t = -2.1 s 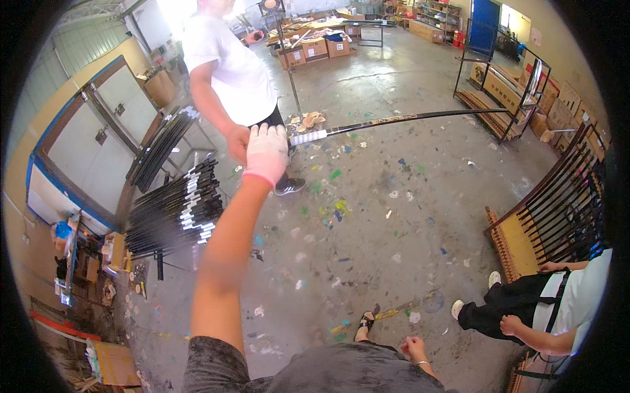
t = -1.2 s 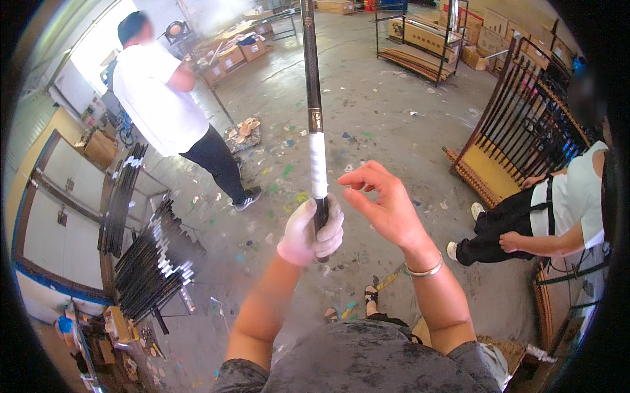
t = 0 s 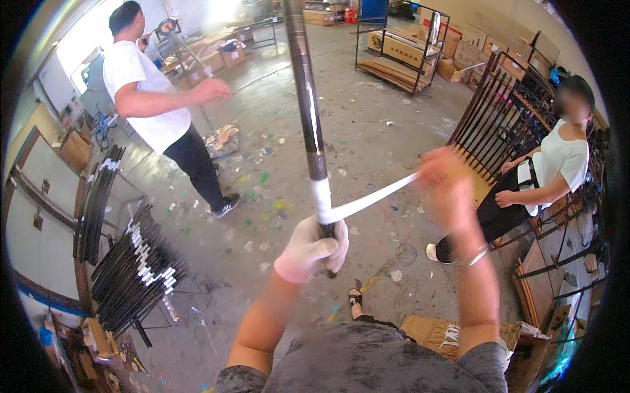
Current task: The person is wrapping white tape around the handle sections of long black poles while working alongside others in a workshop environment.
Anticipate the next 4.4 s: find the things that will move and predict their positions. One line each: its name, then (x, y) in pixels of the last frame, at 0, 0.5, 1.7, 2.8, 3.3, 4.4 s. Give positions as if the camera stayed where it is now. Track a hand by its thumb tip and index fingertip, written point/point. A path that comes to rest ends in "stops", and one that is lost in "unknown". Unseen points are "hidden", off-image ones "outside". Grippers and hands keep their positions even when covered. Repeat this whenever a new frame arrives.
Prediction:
long black pole: (306, 93) (330, 94) (407, 187) (472, 168) hidden hidden
white tape strip: (372, 198) (423, 199) (468, 347) hidden hidden hidden
left hand: (341, 242)/(339, 232) (343, 200)/(341, 207) (426, 195)/(427, 201) (481, 199)/(480, 210) (311, 300)/(311, 296) (306, 306)/(304, 302)
right hand: (441, 173)/(443, 167) (517, 222)/(519, 224) (489, 361)/(492, 362) (484, 321)/(491, 317) (467, 291)/(477, 282) (465, 326)/(472, 322)

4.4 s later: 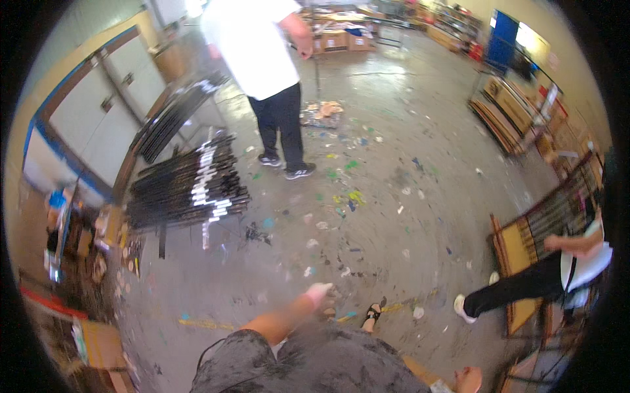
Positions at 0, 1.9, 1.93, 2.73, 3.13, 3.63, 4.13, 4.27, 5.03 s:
left hand: (335, 295)/(333, 291) (317, 284)/(315, 286) (317, 284)/(316, 285) (316, 294)/(314, 293) (251, 318)/(254, 318) (312, 300)/(309, 299) (292, 320)/(290, 320) (290, 321)/(286, 321) (303, 315)/(297, 315)

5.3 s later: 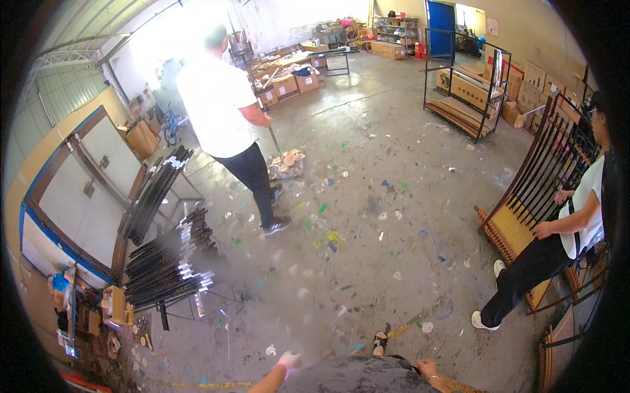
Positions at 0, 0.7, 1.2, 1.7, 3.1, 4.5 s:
long black pole: hidden (258, 110) (258, 110) (258, 110) (399, 132) (371, 149)
white tape strip: hidden (267, 137) (267, 137) (267, 137) (374, 214) (456, 253)
left hand: (301, 355)/(299, 357) (304, 359)/(304, 361) (318, 324)/(314, 319) (307, 259)/(296, 237) (372, 252)/(373, 246) (370, 245)/(378, 246)
right hand: (418, 362)/(416, 364) (422, 360)/(420, 363) (425, 348)/(425, 349) (423, 359)/(423, 358) (386, 247)/(385, 243) (537, 284)/(538, 289)

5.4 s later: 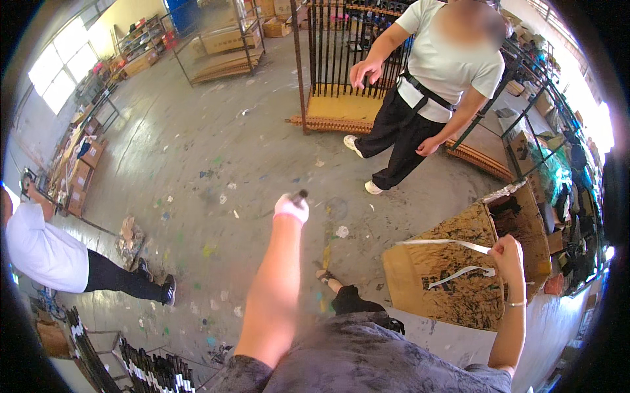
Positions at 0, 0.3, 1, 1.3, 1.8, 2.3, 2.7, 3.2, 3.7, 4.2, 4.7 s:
long black pole: (297, 197) (352, 139) (337, 92) hidden hidden hidden hidden hidden hidden hidden hidden
long black pole: hidden hidden hidden hidden hidden hidden hidden (63, 228) (63, 228) (63, 228) (109, 160)
white tape strip: (448, 242) (468, 235) (452, 249) stops
white tape strip: hidden hidden hidden hidden hidden hidden hidden (83, 241) (83, 241) (83, 241) (100, 251)
left hand: (289, 194)/(290, 194) (341, 143)/(344, 138) (332, 153)/(340, 158) (262, 289)/(271, 288) (306, 380)/(311, 380) (269, 358)/(273, 358) (288, 359)/(291, 359) (285, 356)/(286, 359) (281, 351)/(280, 353) (205, 328)/(193, 328) (102, 283)/(85, 281)
right hand: (492, 253)/(498, 253) (497, 267)/(502, 267) (504, 249)/(513, 238) (432, 214)/(435, 210) (362, 252)/(365, 253) (342, 247)/(346, 248) (376, 262)/(380, 263) (349, 246)/(351, 248) (363, 254)/(364, 255) (358, 255)/(357, 253) (372, 255)/(368, 252)

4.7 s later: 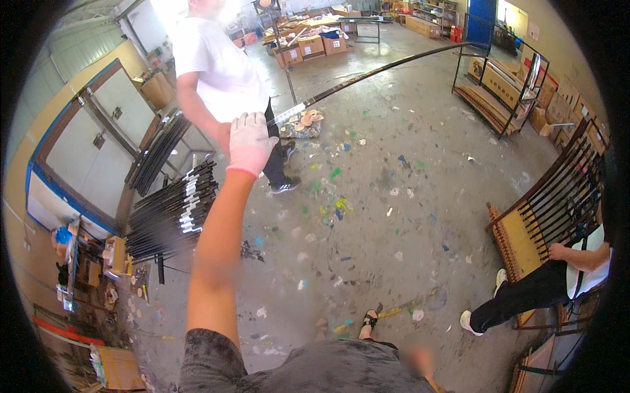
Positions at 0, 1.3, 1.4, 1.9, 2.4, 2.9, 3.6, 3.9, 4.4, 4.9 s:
long black pole: (369, 74) (462, 111) (465, 113) (444, 105) (404, 112) (452, 137) (451, 133) (456, 134) (448, 138) (414, 155)
white tape strip: (289, 113) (424, 196) (426, 199) (420, 201) (391, 221) (480, 266) (496, 269) (498, 273) (494, 279) (476, 301)
left hand: (274, 139)/(263, 120) (416, 241)/(419, 230) (418, 244)/(421, 230) (426, 250)/(420, 241) (405, 263)/(401, 249) (402, 257)/(412, 259) (424, 244)/(425, 240) (426, 238)/(429, 237) (430, 233)/(434, 233) (404, 221)/(402, 221)
right hand: (411, 354)/(413, 349) (429, 243)/(431, 237) (432, 244)/(434, 239) (440, 262)/(448, 259) (441, 244)/(450, 247) (545, 310)/(544, 316) (558, 340)/(556, 346) (556, 350)/(554, 354) (549, 363)/(546, 367) (520, 375)/(519, 379)

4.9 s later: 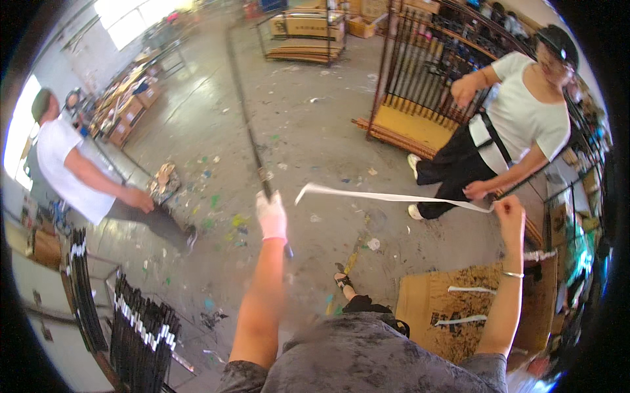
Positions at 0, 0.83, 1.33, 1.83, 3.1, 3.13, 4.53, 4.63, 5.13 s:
long black pole: (251, 138) (425, 152) (439, 120) hidden hidden hidden hidden hidden hidden
white tape strip: (394, 197) (475, 295) (475, 297) (479, 296) hidden hidden hidden hidden hidden
left hand: (275, 194)/(274, 196) (414, 151)/(417, 149) (428, 131)/(439, 135) (310, 263)/(309, 263) (278, 346)/(282, 345) (278, 345)/(281, 344) (282, 337)/(283, 337) stops
right hand: (498, 207)/(501, 211) (507, 306)/(512, 310) (508, 310)/(518, 310) (434, 273)/(439, 272) (409, 283)/(412, 288) (408, 283)/(412, 288) (389, 275)/(391, 277) (390, 276)/(392, 280) (389, 279)/(392, 283)

